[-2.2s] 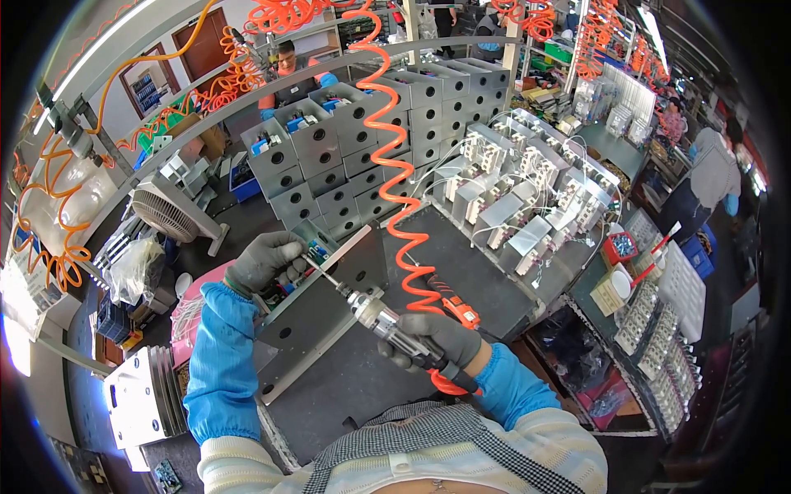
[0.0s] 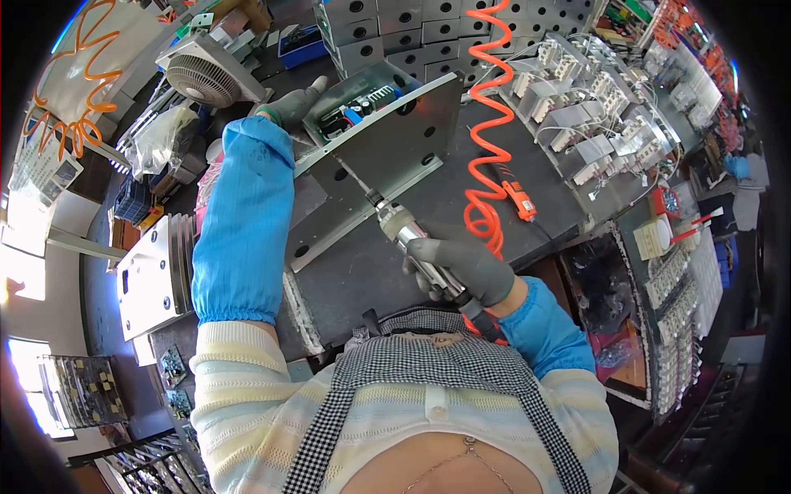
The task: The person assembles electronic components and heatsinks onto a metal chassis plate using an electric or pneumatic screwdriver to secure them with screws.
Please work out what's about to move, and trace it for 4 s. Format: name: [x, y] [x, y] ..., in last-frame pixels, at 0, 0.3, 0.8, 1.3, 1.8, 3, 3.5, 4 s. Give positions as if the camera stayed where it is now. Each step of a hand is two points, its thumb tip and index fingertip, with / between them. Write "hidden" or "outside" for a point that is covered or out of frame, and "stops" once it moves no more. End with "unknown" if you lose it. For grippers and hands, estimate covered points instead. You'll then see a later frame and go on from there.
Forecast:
silver pneumatic screwdriver: [418, 247] [420, 249] [462, 266] [536, 175] [537, 163] stops
metal chassis plate with green circuit board: [365, 167] [365, 165] [368, 164] [400, 169] [431, 185] [423, 194] [421, 194] [383, 184]
heatsink with two white modules and wires: [559, 61] [559, 61] [559, 61] [559, 61] [559, 61] [563, 59] [568, 75] [413, 211]
left hand: [340, 91]/[356, 117] [327, 76]/[326, 106] [326, 82]/[333, 103] [356, 146]/[367, 137] [385, 170]/[387, 140] [436, 248]/[435, 222] [466, 242]/[440, 205] [337, 227]/[353, 193]
right hand: [418, 243]/[404, 246] [418, 234]/[402, 249] [474, 251]/[449, 263] [536, 189]/[528, 187] [529, 125]/[525, 121] [561, 66]/[570, 71] [600, 90]/[583, 78] [455, 167]/[427, 175]

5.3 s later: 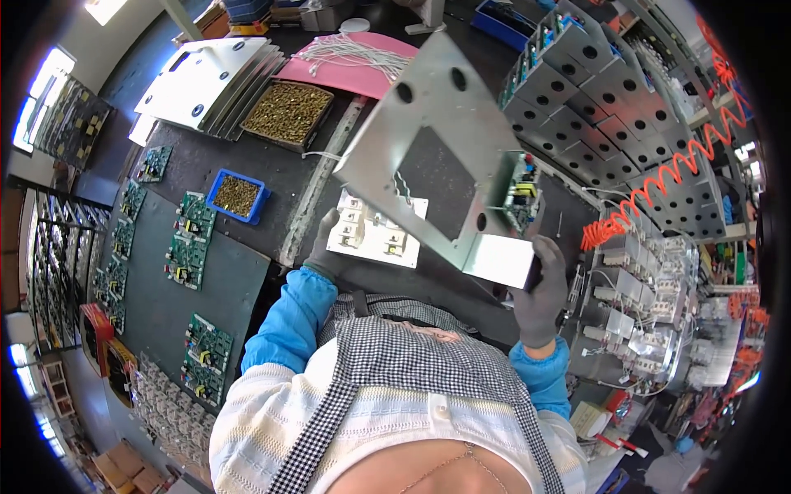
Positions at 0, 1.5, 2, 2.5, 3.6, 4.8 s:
metal chassis plate with green circuit board: [445, 161] [429, 203] [433, 223] stops
left hand: [328, 212]/[357, 205] [360, 85]/[395, 80] [342, 212]/[320, 193] [326, 206]/[312, 197] stops
right hand: [522, 267]/[536, 242] [469, 266]/[468, 239] [455, 278]/[449, 254] [545, 258]/[558, 239] [528, 271]/[526, 255] [530, 269]/[526, 253]

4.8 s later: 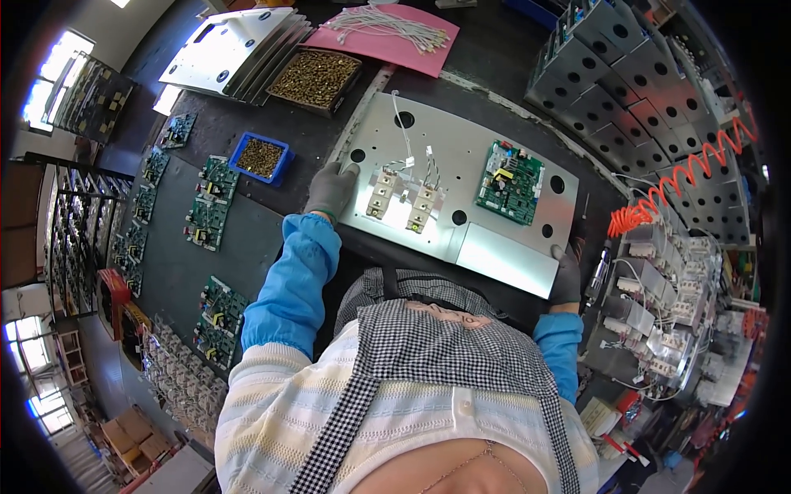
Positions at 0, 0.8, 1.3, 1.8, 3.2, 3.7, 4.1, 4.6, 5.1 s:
silver pneumatic screwdriver: [598, 274] [598, 274] [598, 274] [598, 274] [598, 274] [606, 263] [595, 266] [546, 113] [419, 109]
left hand: [354, 169]/[340, 166] [356, 165]/[342, 163] [365, 167]/[352, 163] [337, 89]/[322, 71] [366, 151]/[372, 153] [363, 156]/[369, 153] [366, 162]/[369, 154] [381, 161]/[383, 154] [384, 171]/[387, 163]
right hand: [556, 248]/[553, 232] [566, 240]/[578, 227] [352, 250]/[350, 230] [352, 240]/[353, 235] [334, 243]/[340, 240] [605, 249]/[618, 254] [587, 271]/[597, 270] [565, 113]/[568, 75] [410, 113]/[417, 77]

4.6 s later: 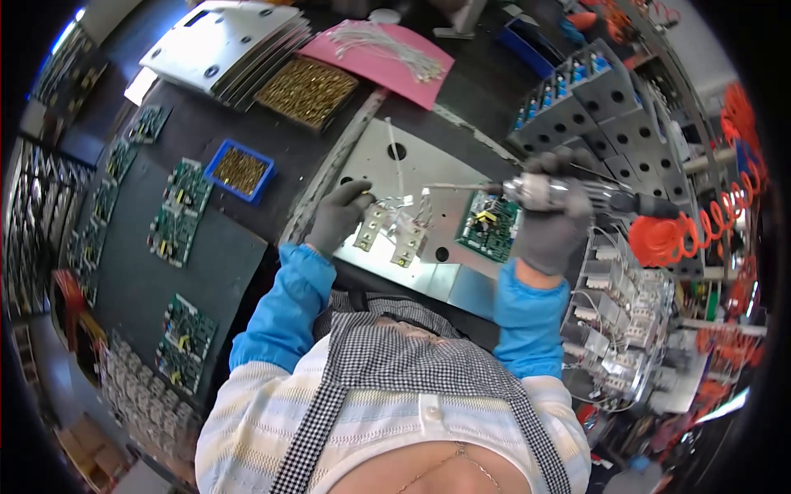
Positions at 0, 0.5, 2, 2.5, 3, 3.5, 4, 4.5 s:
silver pneumatic screwdriver: [562, 194] [446, 167] [428, 163] [396, 155] [394, 145] [440, 158] [456, 163] [451, 169]
left hand: [368, 196]/[369, 188] [370, 206]/[373, 198] [349, 186]/[350, 174] [351, 196]/[355, 188] [360, 195]/[365, 190] [366, 204]/[368, 196] stops
right hand: [572, 189]/[578, 152] [426, 164]/[440, 129] [398, 157]/[421, 127] [361, 168]/[373, 137] [358, 159]/[367, 131] [403, 154]/[422, 123] [422, 155]/[438, 130] [437, 156]/[454, 129]

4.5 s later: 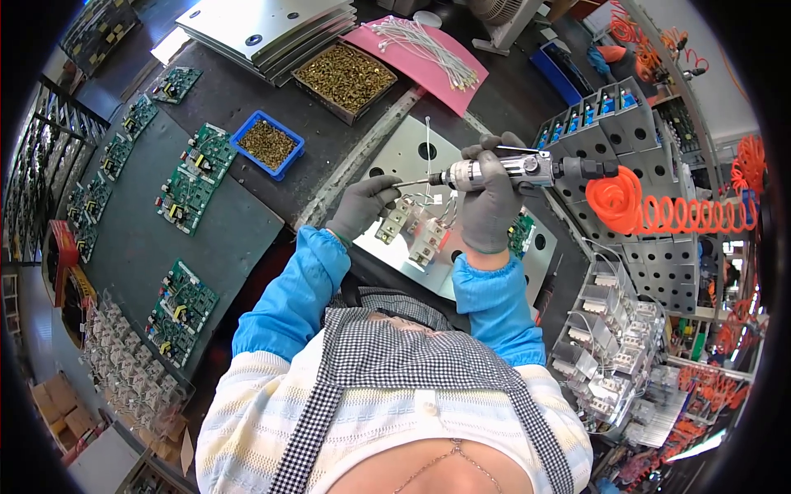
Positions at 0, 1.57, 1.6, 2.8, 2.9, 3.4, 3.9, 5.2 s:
silver pneumatic screwdriver: [501, 172] [487, 289] [488, 288] [544, 279] [545, 276] [542, 239] [534, 226] [502, 237]
left hand: [397, 193]/[400, 182] [386, 180]/[389, 174] [387, 180]/[389, 174] [426, 257]/[431, 282] [425, 254]/[433, 280] [425, 275]/[436, 269] [432, 270]/[439, 264] [385, 255]/[390, 267]
right hand: [486, 158]/[503, 137] [454, 280]/[477, 256] [453, 280]/[475, 257] [547, 269]/[557, 246] [548, 265]/[559, 243] [522, 225]/[545, 208] [510, 214]/[525, 197] [495, 222]/[510, 198]

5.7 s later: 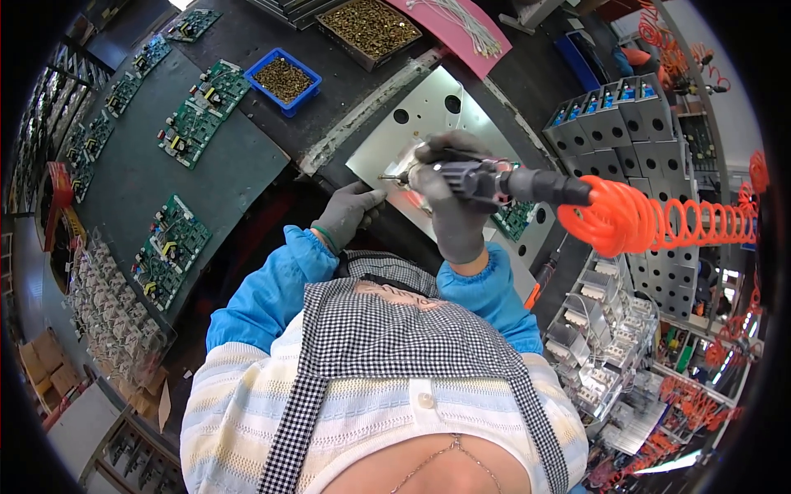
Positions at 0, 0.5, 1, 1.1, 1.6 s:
silver pneumatic screwdriver: [467, 180] [448, 158] [616, 256] [603, 268] [558, 311]
left hand: [383, 191]/[384, 194] [383, 191]/[382, 197] [309, 99]/[318, 93] [323, 53]/[330, 51] [403, 112]/[381, 95]
right hand: [421, 175]/[446, 136] [406, 156]/[428, 120] [608, 247]/[617, 231] [588, 266]/[595, 257] [558, 298]/[569, 293]

